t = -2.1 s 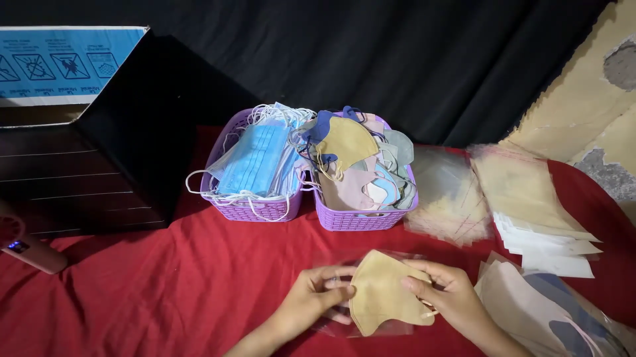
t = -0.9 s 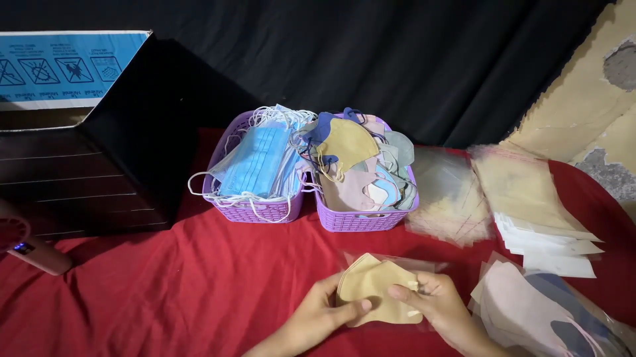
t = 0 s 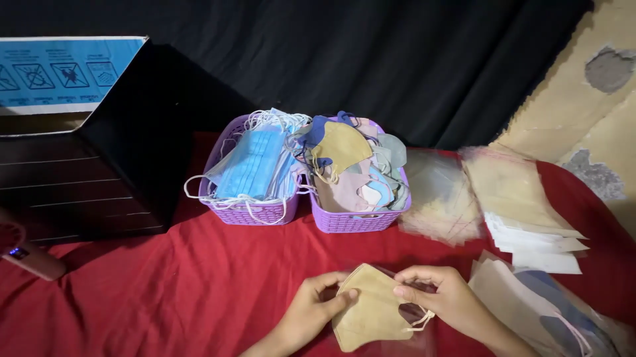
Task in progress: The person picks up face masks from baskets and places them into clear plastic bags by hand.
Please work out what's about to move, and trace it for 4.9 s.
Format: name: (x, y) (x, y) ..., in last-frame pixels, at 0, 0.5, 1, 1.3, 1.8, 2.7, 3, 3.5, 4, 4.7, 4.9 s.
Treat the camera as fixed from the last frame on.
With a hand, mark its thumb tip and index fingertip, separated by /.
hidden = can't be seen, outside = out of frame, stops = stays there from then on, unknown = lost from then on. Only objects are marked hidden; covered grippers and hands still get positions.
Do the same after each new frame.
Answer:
tan face mask: (370, 308) (522, 290) (541, 296) stops
clear plastic bag: (383, 309) (520, 305) (542, 302) stops
tan face mask: (342, 146) (342, 146) (342, 146) (342, 146) (347, 149) (380, 261) (372, 295) (360, 287) (361, 293) (364, 304) (368, 306)
clear plastic bag: hidden hidden hidden hidden hidden hidden hidden (433, 209) (395, 256) (355, 291) (365, 296)
left hand: (355, 294)/(362, 282) (370, 333)/(370, 285) (358, 306)/(355, 268) (347, 263)/(358, 252) (343, 132)/(356, 123) (354, 258)/(353, 253) (354, 291)/(357, 287) (339, 285)/(340, 255) (311, 249)/(356, 274) (350, 297)/(361, 287) (346, 291)/(357, 284)
right hand: (398, 290)/(395, 288) (549, 297)/(562, 293) (377, 319)/(377, 275) (364, 326)/(363, 282) (364, 308)/(358, 282) (420, 288)/(408, 261) (403, 279)/(395, 271) (446, 215)/(446, 209) (403, 290)/(392, 277) (395, 286)/(387, 269) (398, 292)/(394, 296)

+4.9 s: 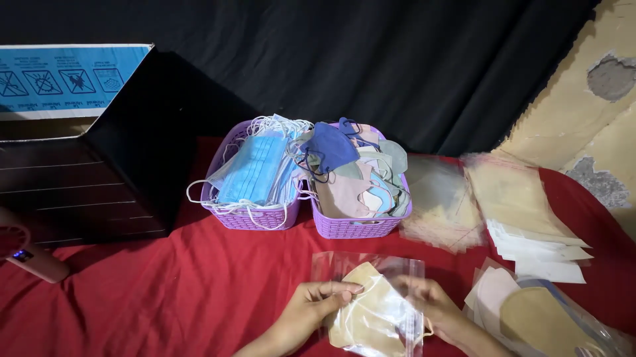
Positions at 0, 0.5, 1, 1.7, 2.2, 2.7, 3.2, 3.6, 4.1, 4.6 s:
tan face mask: (370, 311) (382, 292) (437, 239) (393, 299) (388, 303) (391, 307) (384, 300) (379, 299) (371, 303) (370, 302)
clear plastic bag: (368, 300) (336, 272) (333, 265) (360, 293) (362, 296) (361, 297) (362, 296) (362, 298) (357, 299) (367, 299)
left hand: (349, 295)/(359, 288) (324, 268)/(339, 259) (324, 268)/(335, 254) (344, 299)/(360, 274) (353, 313)/(363, 279) (352, 309)/(361, 284) (341, 292)/(354, 280) (345, 296)/(353, 273) (353, 305)/(360, 282) (356, 304)/(358, 287)
right hand: (400, 297)/(396, 301) (407, 284)/(405, 267) (460, 251)/(467, 235) (417, 285)/(406, 270) (412, 292)/(401, 276) (411, 288)/(402, 273) (406, 295)/(396, 269) (398, 299)/(397, 273) (392, 304)/(387, 291) (391, 302)/(384, 298)

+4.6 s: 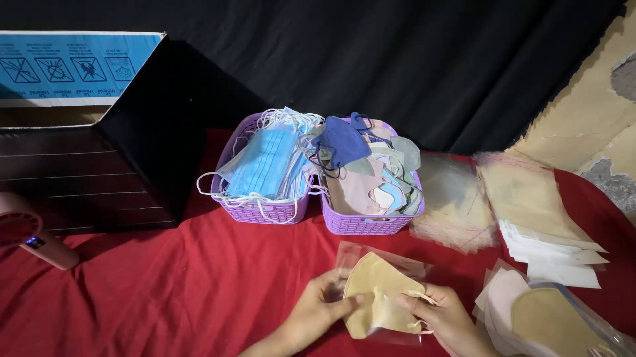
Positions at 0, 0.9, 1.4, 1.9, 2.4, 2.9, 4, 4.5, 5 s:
tan face mask: (381, 296) (380, 295) (365, 286) (506, 288) (571, 318) (579, 304) stops
clear plastic bag: (379, 293) (388, 297) (378, 292) (506, 292) (573, 321) (589, 308) stops
dark blue face mask: (343, 141) (343, 141) (343, 141) (343, 141) (343, 141) (343, 141) (348, 136) (345, 135) (340, 104)
left hand: (366, 298)/(367, 281) (368, 304)/(375, 283) (360, 291)/(358, 302) (378, 335)/(377, 277) (378, 329)/(371, 269) (370, 190)/(371, 192) (331, 133)/(327, 108) (329, 132)/(321, 128) (327, 114)/(329, 106)
right hand: (398, 297)/(391, 293) (397, 300)/(394, 303) (446, 266)/(435, 244) (548, 307)/(549, 297) (477, 299)/(480, 304) (383, 328)/(383, 283) (382, 306)/(379, 279) (386, 309)/(383, 280) (381, 325)/(381, 280)

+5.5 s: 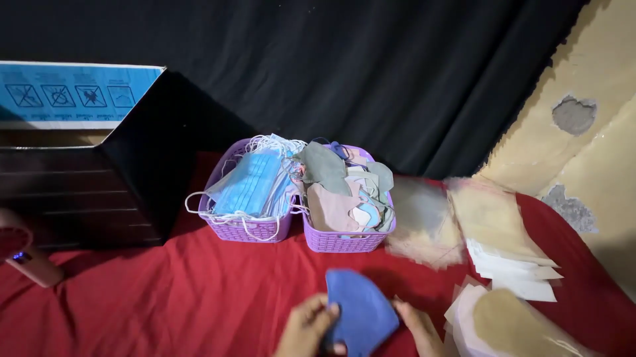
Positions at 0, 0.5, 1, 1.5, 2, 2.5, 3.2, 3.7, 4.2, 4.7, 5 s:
dark blue face mask: (360, 310) (360, 330) (361, 337) (355, 334) (357, 322) (354, 320) (395, 298) (398, 311) (378, 331) (366, 323) (359, 313)
clear plastic bag: hidden hidden (423, 235) (377, 320) (359, 329) (356, 323) (338, 310) (336, 312) (351, 329) (356, 322) (348, 315)
left hand: (342, 311)/(346, 309) (347, 329)/(354, 324) (341, 320)/(353, 323) (323, 285)/(358, 317) (341, 326)/(348, 315) (338, 324)/(346, 300) (326, 305)/(333, 287) (329, 314)/(341, 290) (344, 323)/(354, 305) (347, 316)/(349, 295) (337, 305)/(336, 279)
right hand: (400, 307)/(388, 304) (399, 302)/(391, 306) (437, 258)/(434, 250) (406, 329)/(389, 318) (399, 301)/(392, 284) (385, 319)/(374, 315) (416, 292)/(413, 289) (415, 298)/(421, 302) (378, 307)/(369, 298) (378, 303)/(372, 288) (376, 305)/(371, 287)

